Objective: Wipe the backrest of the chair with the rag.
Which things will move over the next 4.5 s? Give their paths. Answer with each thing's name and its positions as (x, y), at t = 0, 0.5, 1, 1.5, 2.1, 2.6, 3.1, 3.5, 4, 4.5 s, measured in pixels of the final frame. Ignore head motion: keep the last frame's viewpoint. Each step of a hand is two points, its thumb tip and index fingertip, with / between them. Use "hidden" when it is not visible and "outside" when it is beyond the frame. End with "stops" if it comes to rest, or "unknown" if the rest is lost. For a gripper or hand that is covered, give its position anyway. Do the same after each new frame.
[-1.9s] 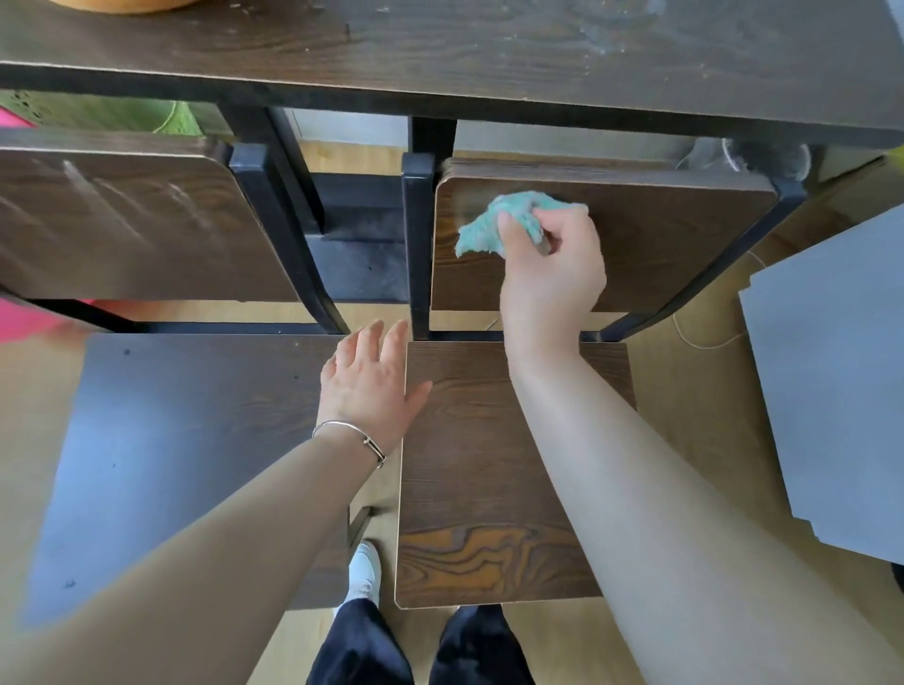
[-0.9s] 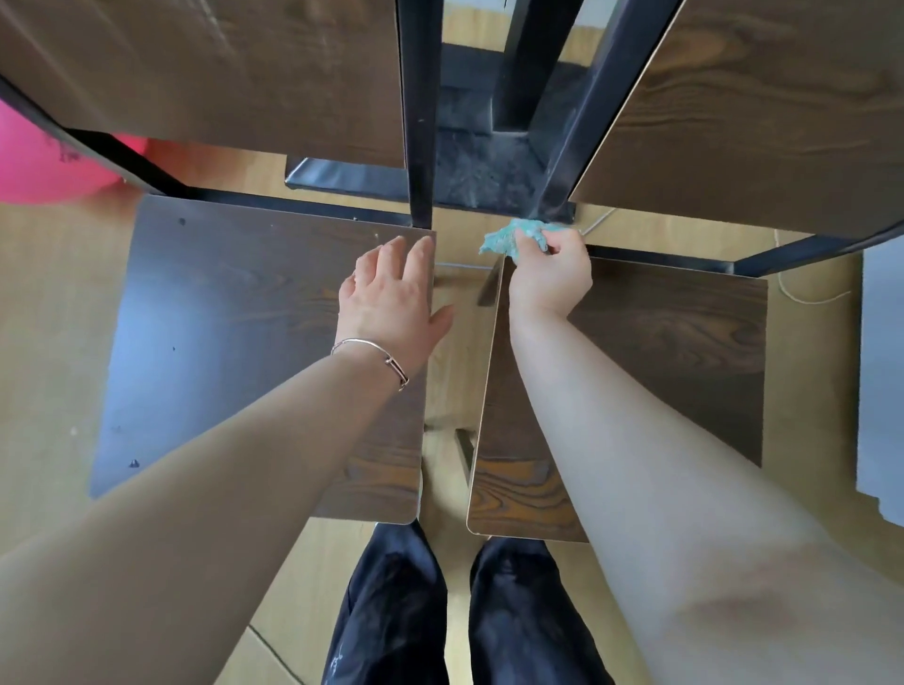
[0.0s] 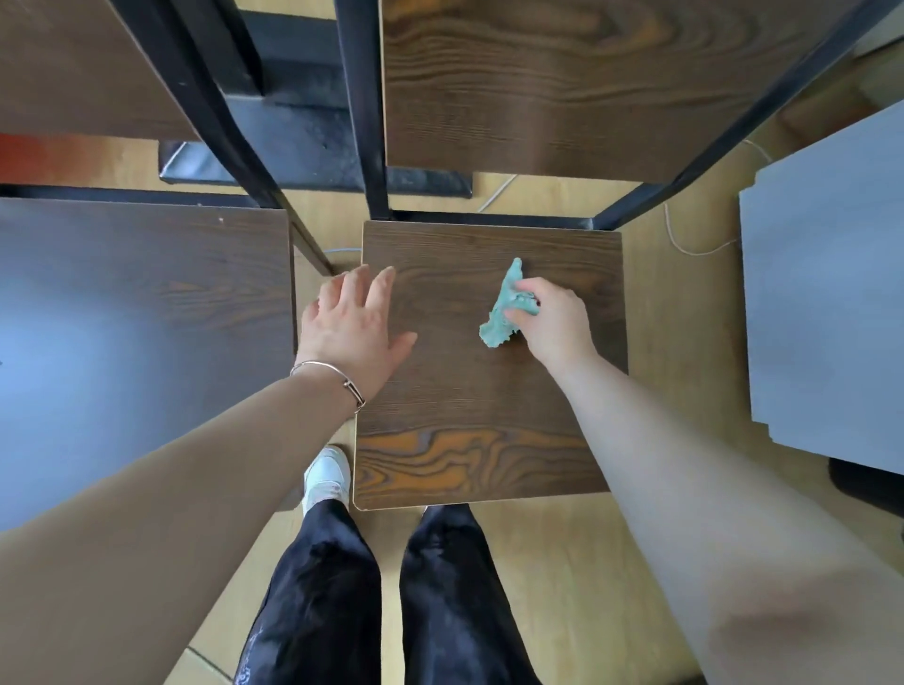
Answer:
light teal striped rag: (507, 306) (555, 254) (562, 211) (544, 214) (544, 210) (541, 212) (443, 207) (413, 204) (535, 210) (535, 212)
left hand: (413, 327)/(384, 259) (473, 290)/(445, 226) (500, 255)/(475, 194) (508, 252)/(485, 193) (500, 253)/(475, 193) (502, 255)/(478, 196) (433, 279)/(402, 226) (406, 278)/(370, 225) (441, 279)/(413, 224) (460, 272)/(435, 214)
right hand: (511, 306)/(519, 280) (564, 250)/(562, 228) (578, 208)/(565, 187) (550, 210)/(570, 215) (556, 210)/(550, 198) (551, 214)/(552, 202) (453, 206)/(449, 201) (420, 205)/(419, 206) (545, 220)/(539, 213) (550, 214)/(541, 206)

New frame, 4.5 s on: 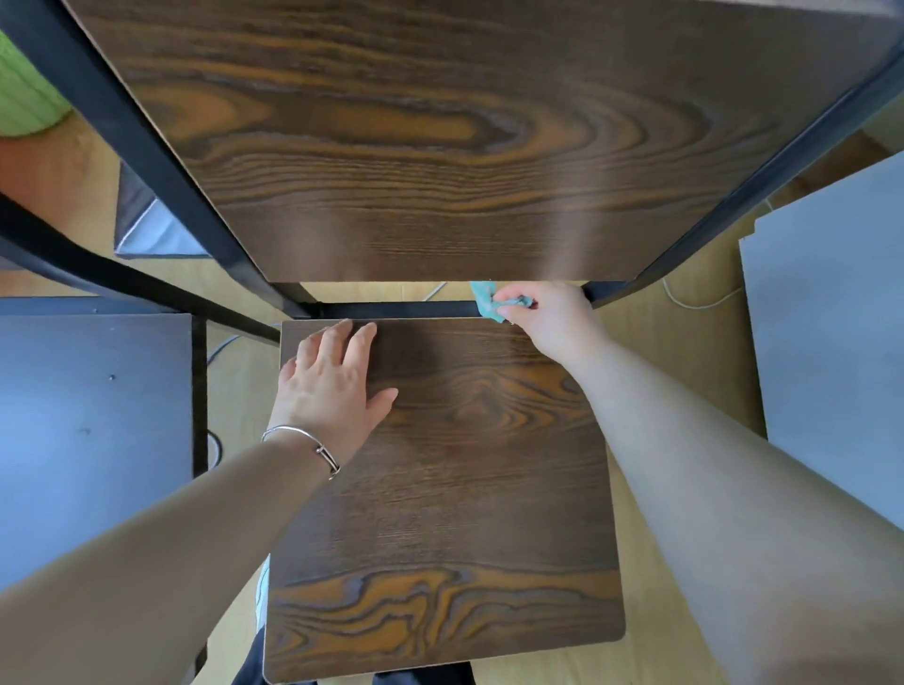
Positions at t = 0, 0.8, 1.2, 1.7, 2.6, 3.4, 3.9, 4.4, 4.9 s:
light teal striped rag: (489, 299) (489, 302) (448, 300) (323, 300) (291, 341) (390, 505) (428, 474) (497, 542) (543, 572)
left hand: (393, 380)/(364, 313) (430, 350)/(402, 283) (383, 374)/(353, 308) (308, 419)/(272, 351) (224, 476)/(191, 404) (270, 588)/(254, 500) (296, 567)/(287, 485) (342, 602)/(332, 518) (324, 642)/(328, 551)
right hand: (504, 302)/(496, 292) (500, 301)/(492, 290) (467, 301)/(457, 295) (332, 303)/(328, 295) (297, 344)/(309, 331) (408, 524)/(394, 510) (442, 509)/(428, 490) (519, 560)/(500, 538) (560, 589)/(544, 557)

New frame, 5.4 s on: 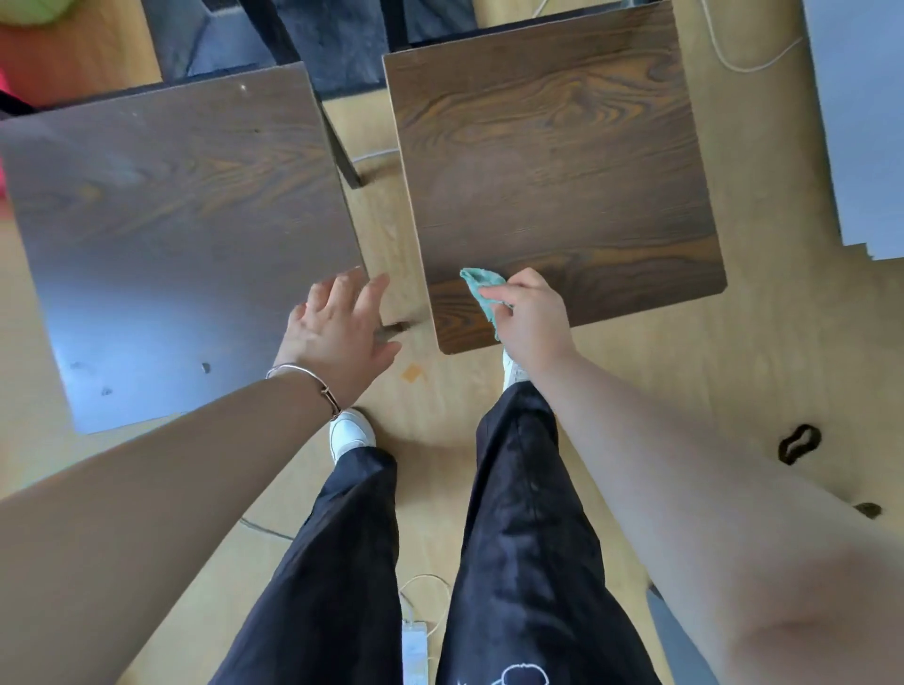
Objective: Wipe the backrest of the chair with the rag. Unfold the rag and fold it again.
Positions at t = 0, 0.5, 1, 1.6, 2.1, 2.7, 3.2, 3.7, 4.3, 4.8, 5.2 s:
light teal striped rag: (483, 291) (411, 347) (196, 289) (132, 252) (108, 255) (92, 271) (143, 287) (80, 230) (157, 275) (169, 280) (198, 272)
left hand: (397, 341)/(379, 270) (288, 365)/(256, 290) (149, 349)/(85, 277) (86, 321)/(17, 266) (81, 269)/(79, 245) (47, 264)/(59, 263) (49, 309)/(49, 282) outside (91, 330)/(92, 327) (93, 317)/(90, 317) (90, 311)/(53, 275)
right hand: (502, 309)/(484, 292) (419, 348)/(408, 330) (224, 263)/(241, 280) (118, 211)/(158, 235) (108, 215)/(141, 240) (103, 224)/(108, 247) (243, 249)/(246, 238) (188, 148)/(181, 143) (286, 281)/(275, 272) (246, 240)/(257, 241) (253, 247)/(285, 257)

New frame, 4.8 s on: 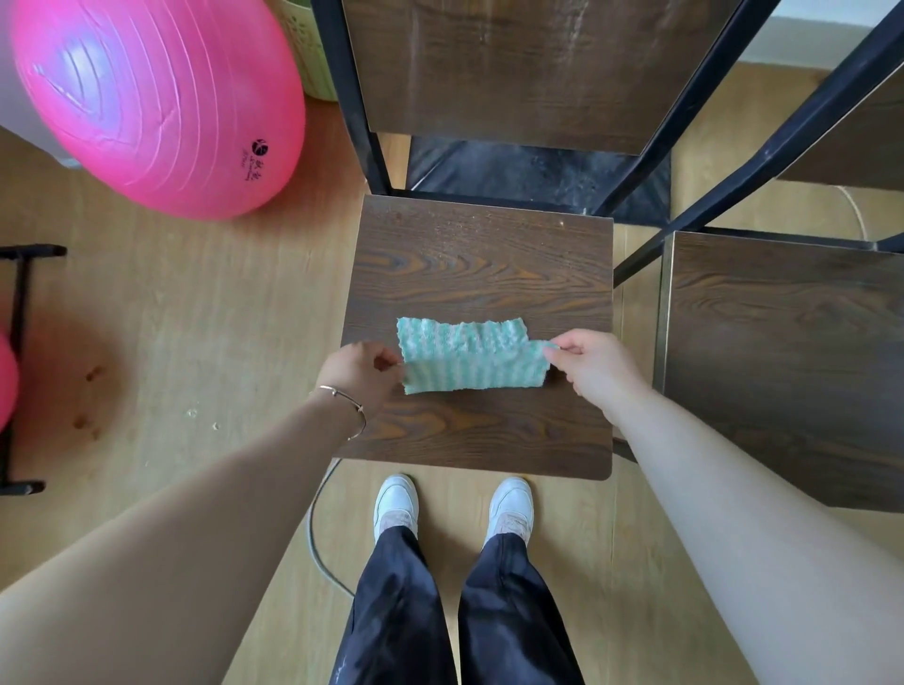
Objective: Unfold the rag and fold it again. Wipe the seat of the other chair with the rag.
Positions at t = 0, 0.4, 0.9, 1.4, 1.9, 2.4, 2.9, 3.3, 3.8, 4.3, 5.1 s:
light teal striped rag: (470, 356) (465, 348) (453, 347) (417, 352) (372, 216) (358, 270) (337, 448) (414, 250) (411, 212) (388, 316) (400, 299)
left hand: (401, 367)/(398, 366) (393, 360)/(372, 320) (382, 380)/(364, 322) (346, 401)/(322, 347) (322, 365)/(298, 311) (300, 361)/(272, 311) (287, 405)/(257, 353) (318, 375)/(287, 324) (341, 338)/(311, 288) (321, 386)/(290, 337) (333, 378)/(302, 331)
right hand: (546, 345)/(546, 346) (529, 345)/(544, 359) (501, 337)/(508, 333) (427, 383)/(416, 350) (383, 218)/(378, 200) (368, 279)/(359, 262) (319, 484)/(342, 477) (422, 244)/(420, 225) (413, 211)/(422, 203) (400, 328)/(391, 318) (404, 308)/(401, 286)

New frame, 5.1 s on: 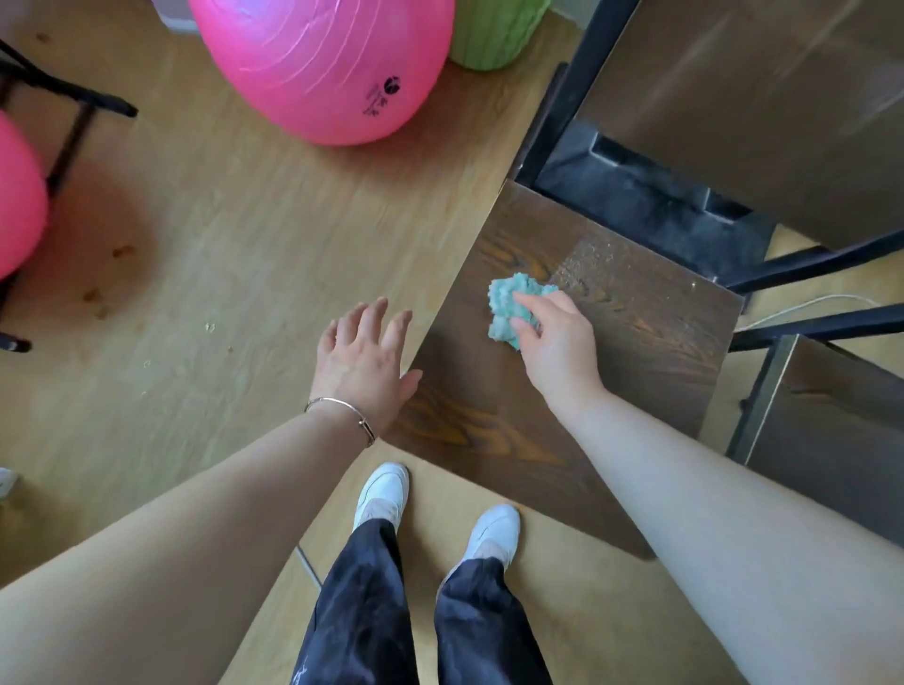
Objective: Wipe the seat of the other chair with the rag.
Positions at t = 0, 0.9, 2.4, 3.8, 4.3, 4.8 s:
light teal striped rag: (516, 306) (456, 316) (597, 245) (709, 333) (708, 287) (589, 297)
left hand: (419, 364)/(404, 302) (396, 367)/(385, 308) (486, 329)/(481, 278) (520, 391)/(516, 339) (617, 303)/(621, 253) (539, 336)/(538, 289)
right hand: (519, 318)/(520, 293) (463, 339)/(456, 314) (603, 249)/(610, 238) (714, 342)/(712, 324) (712, 294)/(727, 279) (599, 321)/(590, 290)

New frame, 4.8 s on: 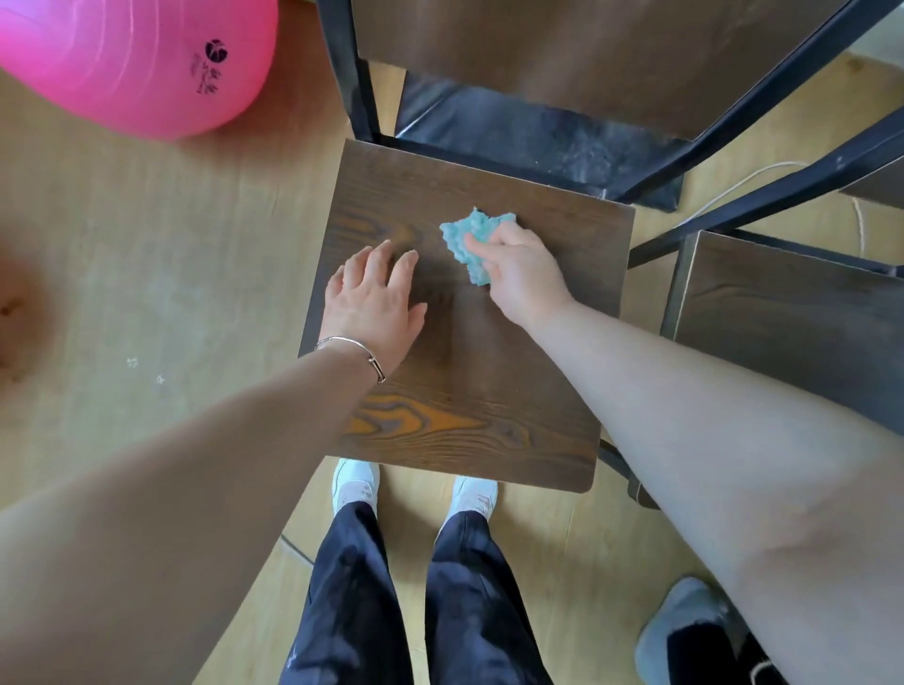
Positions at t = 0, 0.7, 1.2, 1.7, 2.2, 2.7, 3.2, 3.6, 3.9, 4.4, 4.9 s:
light teal striped rag: (473, 242) (422, 452) (567, 187) (544, 257) (480, 428) (542, 343) (609, 217) (601, 233) (558, 316) (514, 463) (606, 279)
left hand: (420, 300)/(407, 250) (384, 440)/(370, 387) (480, 257)/(472, 203) (477, 313)/(471, 261) (451, 429)/(440, 376) (470, 387)/(462, 333) (552, 279)/(549, 223) (535, 315)/(530, 261) (525, 355)/(520, 300) (492, 442)/(487, 388) (553, 316)/(551, 258)
right hand: (489, 265)/(473, 233) (414, 476)/(440, 472) (580, 193)/(580, 177) (531, 272)/(543, 282) (482, 448)/(472, 430) (559, 361)/(541, 337) (608, 220)/(618, 200) (603, 242)/(603, 226) (564, 333)/(556, 320) (529, 476)/(506, 459) (610, 304)/(602, 277)

